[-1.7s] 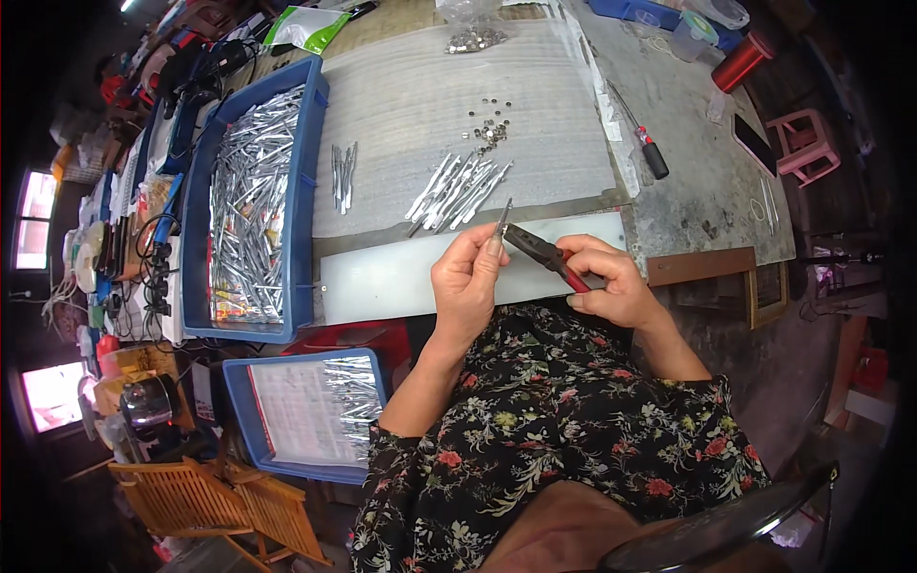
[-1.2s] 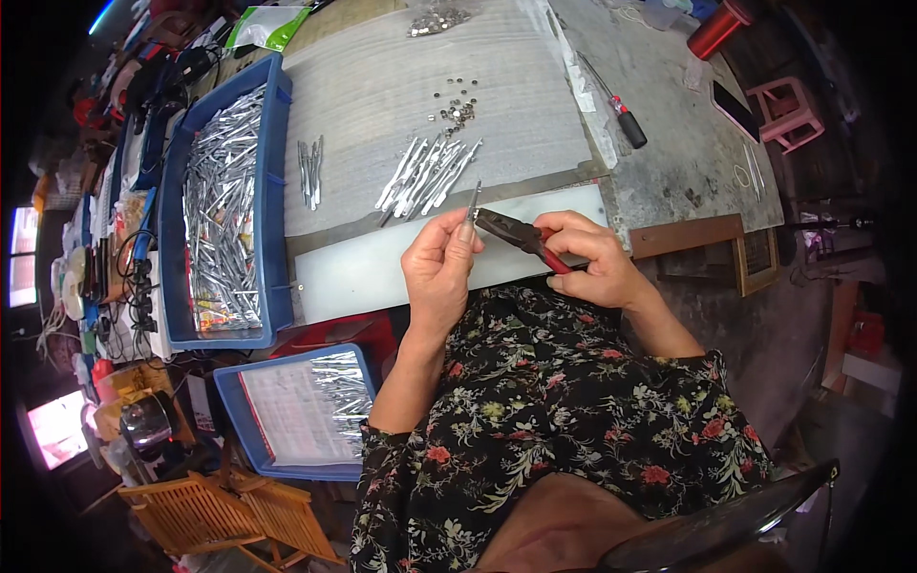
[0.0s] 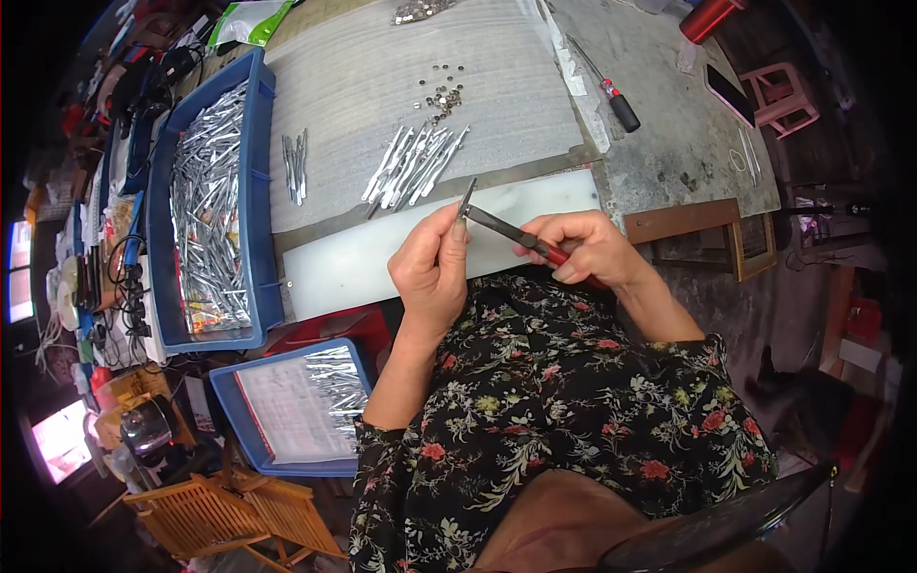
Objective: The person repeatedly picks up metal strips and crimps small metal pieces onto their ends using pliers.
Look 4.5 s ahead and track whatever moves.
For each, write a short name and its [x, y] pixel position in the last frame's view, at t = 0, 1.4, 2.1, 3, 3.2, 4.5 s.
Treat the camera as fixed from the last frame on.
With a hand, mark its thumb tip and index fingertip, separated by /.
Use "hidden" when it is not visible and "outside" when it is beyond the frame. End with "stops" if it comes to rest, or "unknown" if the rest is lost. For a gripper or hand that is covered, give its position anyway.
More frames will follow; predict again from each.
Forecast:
thin metal strip: [460, 216] [455, 213] [413, 198] hidden hidden hidden
thin metal strip: hidden hidden hidden hidden [305, 164] [442, 200]
left hand: [459, 223]/[456, 203] [454, 220]/[457, 201] [415, 206]/[415, 191] [315, 154]/[308, 150] [306, 161]/[299, 159] [445, 210]/[442, 188]
right hand: [555, 277]/[549, 262] [547, 268]/[545, 247] [554, 266]/[546, 251] [562, 263]/[546, 243] [562, 265]/[546, 245] [547, 273]/[544, 250]

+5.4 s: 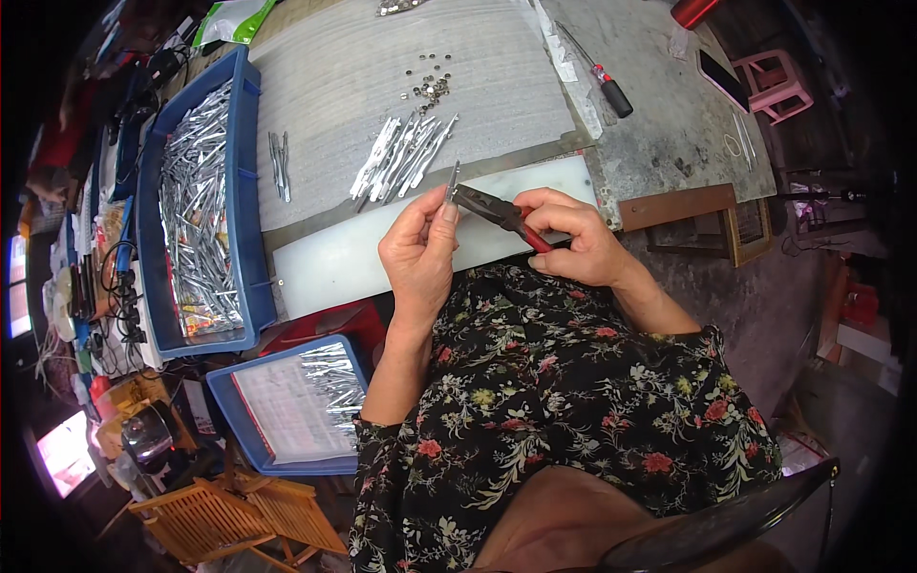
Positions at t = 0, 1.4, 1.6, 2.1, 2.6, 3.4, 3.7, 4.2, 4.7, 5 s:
red-handled pliers: [516, 221] [516, 221] [521, 223] [517, 219] [516, 223] [514, 224] [515, 223] [515, 227] [533, 209] [532, 210]
thin metal strip: [449, 202] [450, 204] [453, 205] [445, 202] [450, 206] [445, 203] [448, 206] [451, 206] [365, 183] [367, 162]
left hand: [452, 207]/[448, 190] [456, 208]/[451, 191] [456, 211]/[451, 192] [450, 207]/[444, 189] [452, 212]/[451, 194] [448, 210]/[445, 190] [452, 210]/[451, 192] [452, 213]/[450, 195] [369, 192]/[367, 180] [365, 160]/[365, 146]
right hand: [539, 263]/[534, 240] [542, 261]/[541, 241] [552, 260]/[545, 246] [544, 263]/[540, 239] [540, 264]/[541, 244] [542, 269]/[537, 246] [540, 267]/[537, 246] [547, 263]/[544, 250] [563, 251]/[547, 229] [564, 250]/[546, 229]

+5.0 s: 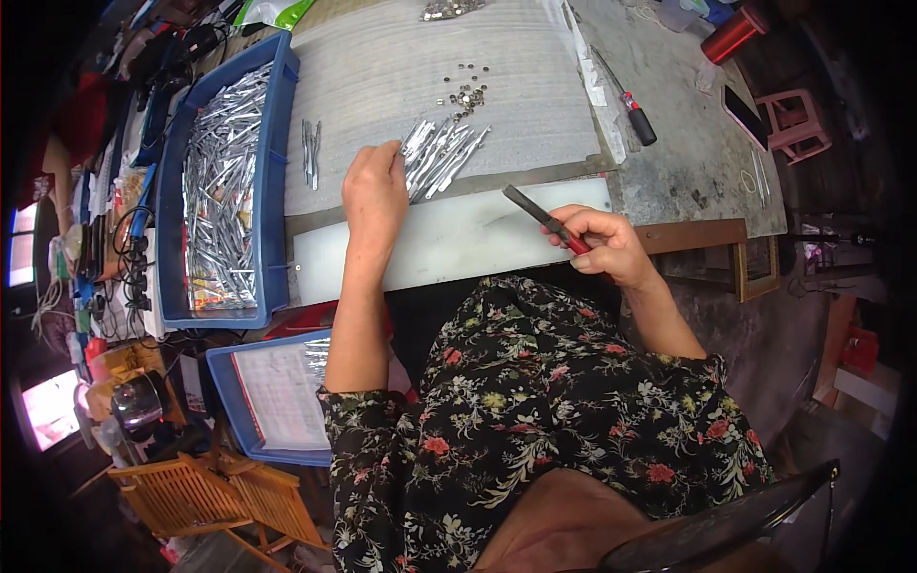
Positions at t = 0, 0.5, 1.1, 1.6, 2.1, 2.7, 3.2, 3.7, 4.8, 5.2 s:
red-handled pliers: [553, 225] [556, 225] [556, 227] [550, 230] [541, 233] stops
thin metal strip: hidden hidden [323, 150] [422, 170] [469, 207] stops
left hand: [396, 158]/[398, 145] [386, 141]/[383, 132] [322, 150]/[319, 151] [425, 177]/[422, 164] [467, 214]/[471, 195] [475, 221]/[478, 203] stops
right hand: [580, 266]/[564, 245] [583, 266]/[566, 245] [582, 267]/[567, 246] [573, 271]/[564, 250] [561, 279]/[558, 255] [556, 280]/[558, 259] [560, 285]/[555, 264] [555, 283]/[559, 262] stops

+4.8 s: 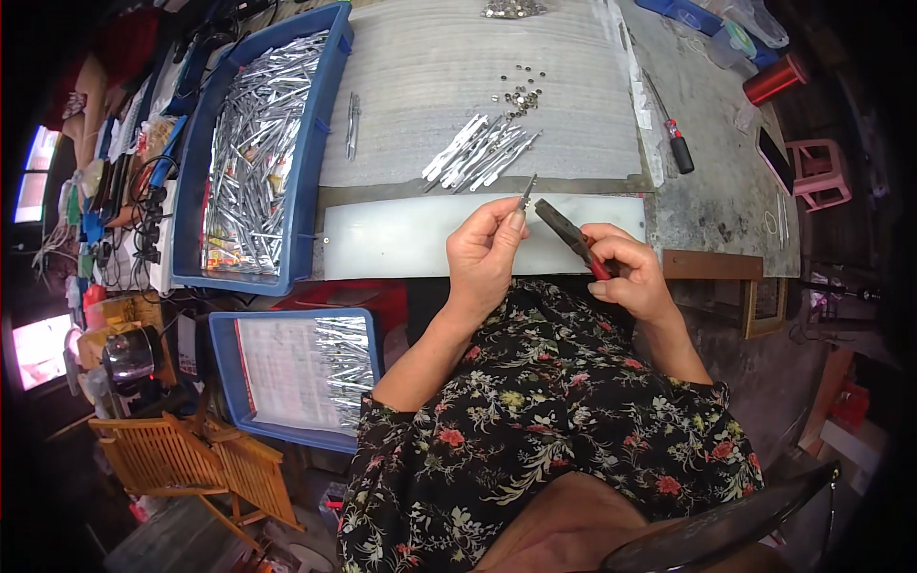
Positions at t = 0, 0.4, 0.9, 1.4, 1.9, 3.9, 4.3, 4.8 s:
thin metal strip: [520, 208] [515, 210] [516, 212] [525, 215] [527, 211] [513, 216] [513, 218] [453, 160]
left hand: [519, 216]/[523, 201] [515, 217]/[518, 203] [515, 218]/[518, 204] [525, 223]/[528, 208] [524, 223]/[524, 205] [514, 222]/[517, 208] [515, 224]/[516, 208] [457, 174]/[460, 158]

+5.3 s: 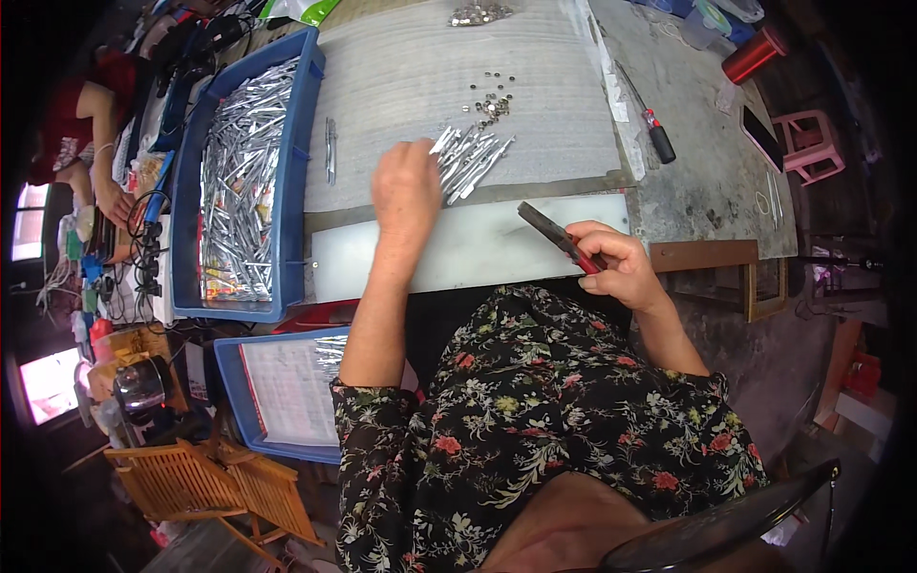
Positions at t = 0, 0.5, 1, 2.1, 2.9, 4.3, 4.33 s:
thin metal strip: hidden [334, 147] [405, 162] [497, 216] [502, 229] [495, 218] [495, 218]
left hand: [431, 159]/[430, 149] [327, 150]/[324, 148] [408, 168]/[412, 154] [500, 223]/[503, 203] stops

